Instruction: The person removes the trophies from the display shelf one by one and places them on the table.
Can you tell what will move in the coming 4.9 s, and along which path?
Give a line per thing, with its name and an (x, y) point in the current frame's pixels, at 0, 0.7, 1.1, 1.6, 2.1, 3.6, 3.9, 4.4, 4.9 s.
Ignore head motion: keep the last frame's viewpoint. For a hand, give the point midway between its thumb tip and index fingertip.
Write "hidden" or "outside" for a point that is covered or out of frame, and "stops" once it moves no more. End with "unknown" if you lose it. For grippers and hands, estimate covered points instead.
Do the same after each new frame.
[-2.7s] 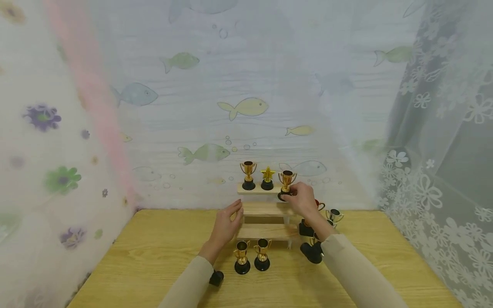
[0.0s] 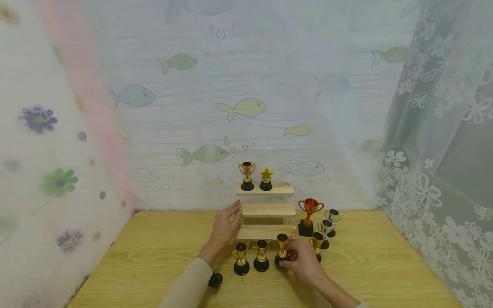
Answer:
right hand: (280, 259) (281, 264) (282, 263) (285, 262) (290, 255) (283, 211) (280, 204) (273, 192) (271, 185)

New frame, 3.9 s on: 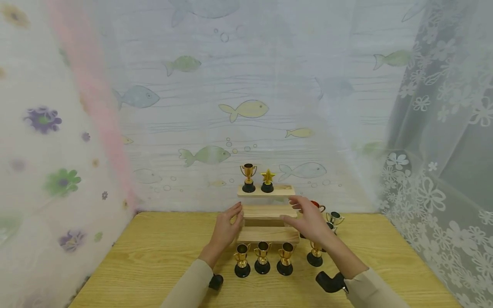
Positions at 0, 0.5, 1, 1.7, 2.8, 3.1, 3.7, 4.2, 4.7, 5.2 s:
gold star trophy: (267, 181) (267, 181) (267, 181) (268, 180) (268, 181) (270, 183) (272, 186) (277, 190) (280, 196) (286, 205)
right hand: (282, 206) (275, 193) (273, 187) (268, 186) (266, 187) (267, 189) (270, 191) (275, 201) (281, 207) (282, 214)

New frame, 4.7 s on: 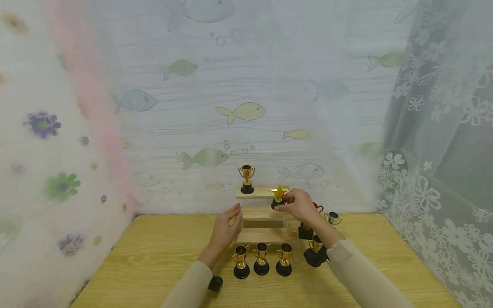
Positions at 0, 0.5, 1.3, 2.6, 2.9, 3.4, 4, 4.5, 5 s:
gold star trophy: (278, 197) (283, 205) (295, 226) (307, 257) (306, 264) (306, 269) stops
right hand: (279, 208) (280, 214) (297, 237) (304, 268) (303, 274) (301, 278) (305, 282) (305, 280) (312, 268)

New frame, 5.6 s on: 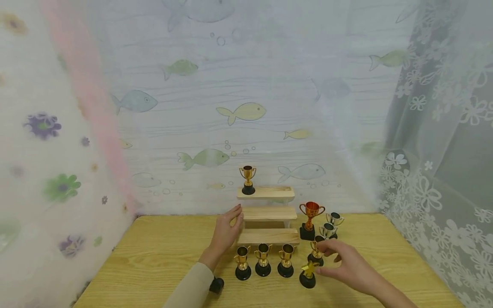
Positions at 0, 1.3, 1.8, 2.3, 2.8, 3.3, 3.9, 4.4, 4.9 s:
right hand: (312, 257) (284, 224) (277, 216) (272, 208) (267, 197) (261, 192) (252, 189) (247, 187) (245, 187)

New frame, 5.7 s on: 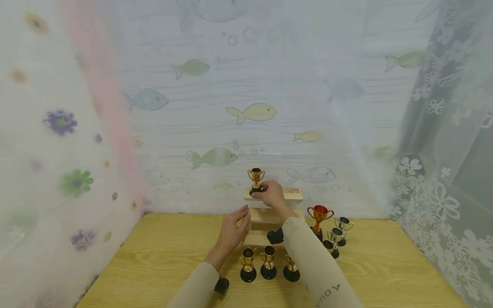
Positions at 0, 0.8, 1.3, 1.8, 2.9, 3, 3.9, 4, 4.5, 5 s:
small gold cup trophy: (257, 181) (266, 186) (272, 191) (281, 202) (285, 227) (285, 230) (282, 256) (281, 260) (278, 276) (274, 288)
right hand: (254, 190) (264, 195) (270, 202) (277, 211) (279, 240) (279, 243) (276, 268) (276, 272) (274, 288) (273, 296)

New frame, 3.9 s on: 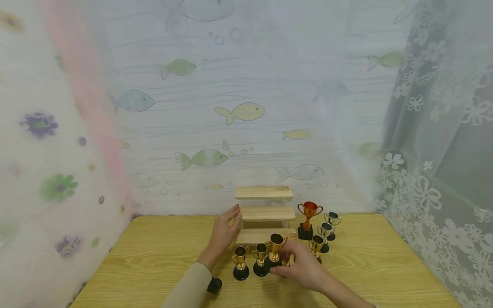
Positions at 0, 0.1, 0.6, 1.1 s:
small gold cup trophy: (275, 252) (274, 256) (271, 273) (268, 285)
right hand: (270, 265) (269, 269) (267, 286) (267, 294)

